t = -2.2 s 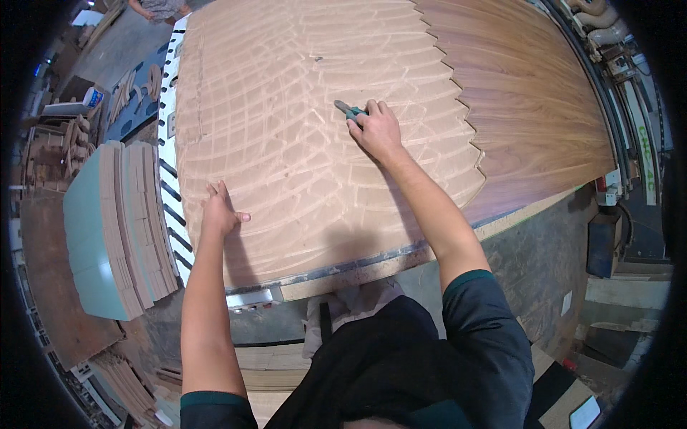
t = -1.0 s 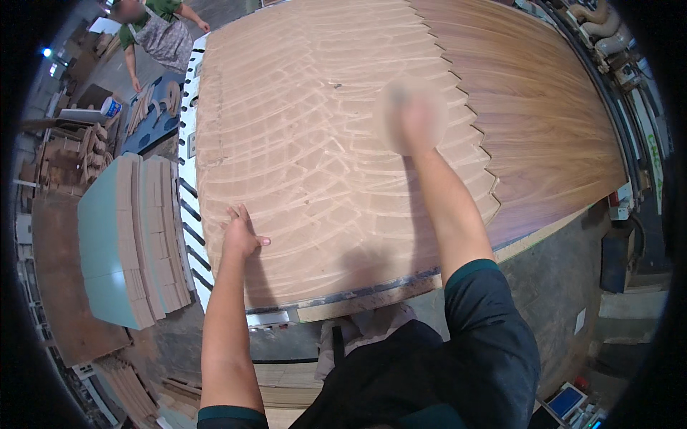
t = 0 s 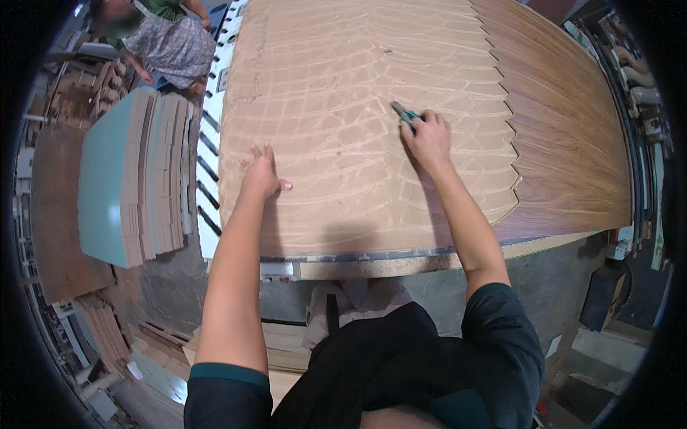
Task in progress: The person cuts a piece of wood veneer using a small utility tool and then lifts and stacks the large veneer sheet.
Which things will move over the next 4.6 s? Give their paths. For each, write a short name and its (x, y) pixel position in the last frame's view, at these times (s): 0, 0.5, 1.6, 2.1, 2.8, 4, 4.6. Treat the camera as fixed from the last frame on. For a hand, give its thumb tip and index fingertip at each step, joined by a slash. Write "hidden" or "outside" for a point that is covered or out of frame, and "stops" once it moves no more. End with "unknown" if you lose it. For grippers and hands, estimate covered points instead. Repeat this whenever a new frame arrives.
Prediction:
green-handled pliers: (406, 114) (342, 258) (307, 270) (373, 228) (349, 224) (300, 202) (190, 120)
left hand: (288, 189)/(266, 144) (298, 178)/(276, 142) (258, 274)/(251, 255) (283, 231)/(269, 200) (240, 220)/(225, 200) (162, 262)/(162, 259) (151, 159)/(154, 156)
right hand: (402, 129)/(410, 129) (347, 269)/(357, 262) (313, 279)/(325, 275) (373, 238)/(386, 241) (349, 235)/(362, 239) (288, 197)/(305, 214) (188, 120)/(191, 131)

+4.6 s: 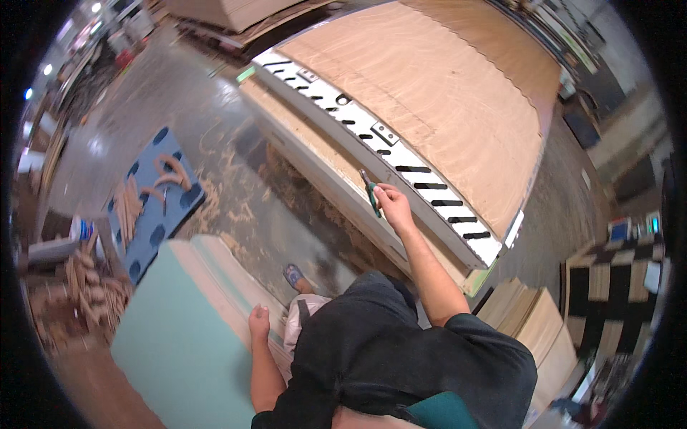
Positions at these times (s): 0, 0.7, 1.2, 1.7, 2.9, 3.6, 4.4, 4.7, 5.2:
green-handled pliers: (370, 191) (303, 99) (314, 45) (318, 50) (320, 40) (382, 10) (386, 7) outside (390, 2)
large wood veneer sheet with zigzag edge: (505, 43) (505, 43) (505, 43) (505, 43) (505, 43) (505, 43) (473, 44) stops
left hand: (266, 309)/(259, 306) (193, 201)/(191, 201) (174, 181)/(175, 185) (174, 85)/(173, 88) (293, 21)/(293, 22) (324, 9)/(322, 11) outside/(427, 6) stops
right hand: (376, 189)/(377, 202) (297, 103)/(299, 115) (306, 48)/(313, 51) (310, 51)/(315, 56) (320, 37)/(317, 45) (385, 8)/(386, 11) (393, 9)/(392, 10) (398, 2)/(396, 2) (398, 5)/(395, 6)

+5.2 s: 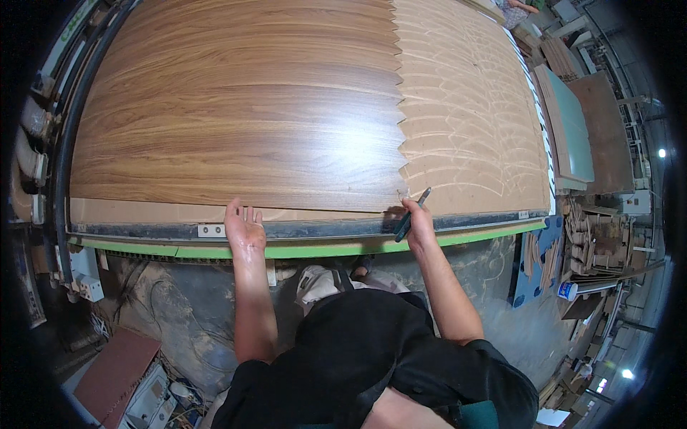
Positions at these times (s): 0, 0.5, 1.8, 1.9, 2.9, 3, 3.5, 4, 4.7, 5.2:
green-handled pliers: (412, 214) (416, 213) (399, 186) (399, 184) (408, 167) (411, 169) (417, 171) (406, 187) (462, 241) (488, 273)
large wood veneer sheet with zigzag edge: (252, 91) (248, 81) (233, 77) (230, 78) (211, 79) (207, 78) (201, 90) (227, 79) (297, 109) (364, 167)
left hand: (235, 197)/(237, 200) (245, 200)/(250, 203) (268, 203)/(277, 202) (267, 203)/(276, 202) (252, 219)/(249, 213) (250, 220)/(247, 215) (252, 194)/(254, 199) (217, 199)/(220, 202) (268, 253)/(267, 251) (316, 293)/(310, 285)
right hand: (405, 197)/(404, 202) (414, 199)/(410, 202) (388, 186)/(399, 188) (388, 185)/(399, 187) (396, 164)/(401, 171) (401, 159)/(400, 168) (408, 156)/(408, 167) (393, 177)/(393, 190) (450, 231)/(454, 242) (482, 268)/(479, 275)

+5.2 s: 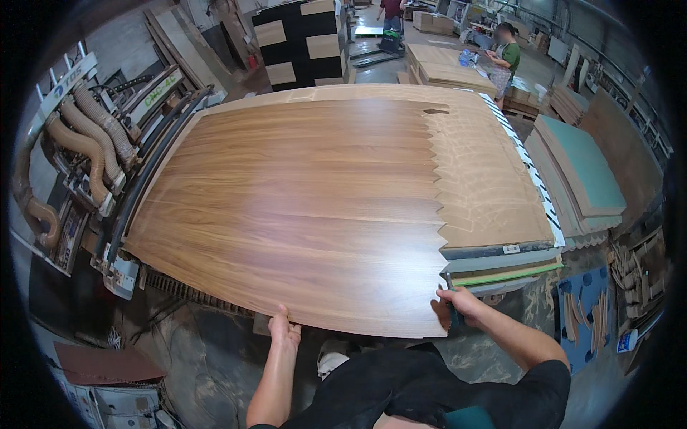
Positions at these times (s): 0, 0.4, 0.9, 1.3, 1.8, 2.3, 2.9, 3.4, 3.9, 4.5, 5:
green-handled pliers: (450, 299) (469, 341) (483, 381) (505, 390) (487, 408) (478, 414) (477, 412) (473, 413) (515, 385) (466, 258) (530, 340)
large wood veneer sheet with zigzag edge: (306, 198) (316, 226) (339, 268) (358, 274) (386, 296) (378, 290) (375, 286) (374, 281) (370, 269) (352, 260) (380, 267)
left hand: (280, 304)/(281, 304) (291, 336)/(292, 333) (302, 373)/(304, 369) (316, 390)/(319, 389) (327, 391)/(332, 392) (328, 391)/(335, 391) (332, 394)/(336, 391) (292, 381)/(299, 377) (300, 378)/(308, 375) (291, 389)/(298, 387) (290, 388)/(282, 372)
right hand: (438, 292)/(440, 302) (455, 327)/(457, 338) (470, 368)/(469, 374) (498, 380)/(494, 381) (491, 394)/(483, 393) (480, 400)/(478, 398) (476, 399)/(477, 396) (476, 397)/(476, 394) (507, 382)/(512, 378) (466, 264)/(470, 248) (521, 346)/(529, 338)

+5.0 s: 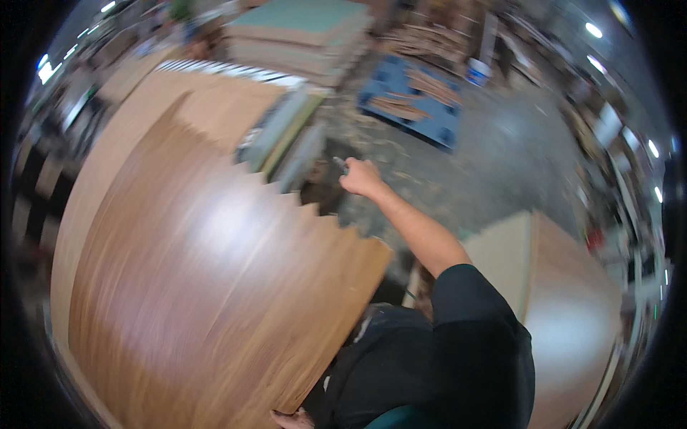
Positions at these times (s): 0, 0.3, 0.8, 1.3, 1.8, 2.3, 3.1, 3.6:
green-handled pliers: (343, 167) (494, 237) (537, 312) (531, 328) hidden hidden hidden hidden
large wood veneer sheet with zigzag edge: (199, 268) (221, 268) (211, 282) (184, 310) (178, 311) (181, 338) (147, 373) (131, 339)
left hand: (286, 403)/(269, 402) (262, 391)/(261, 386) (266, 392)/(272, 387) (274, 403)/(281, 397) outside outside outside outside
right hand: (347, 178)/(349, 165) (484, 228)/(499, 218) (535, 304)/(541, 304) (430, 261)/(435, 254) (365, 249)/(358, 248) (394, 243)/(388, 243) (383, 149)/(381, 164) (376, 93)/(383, 110)

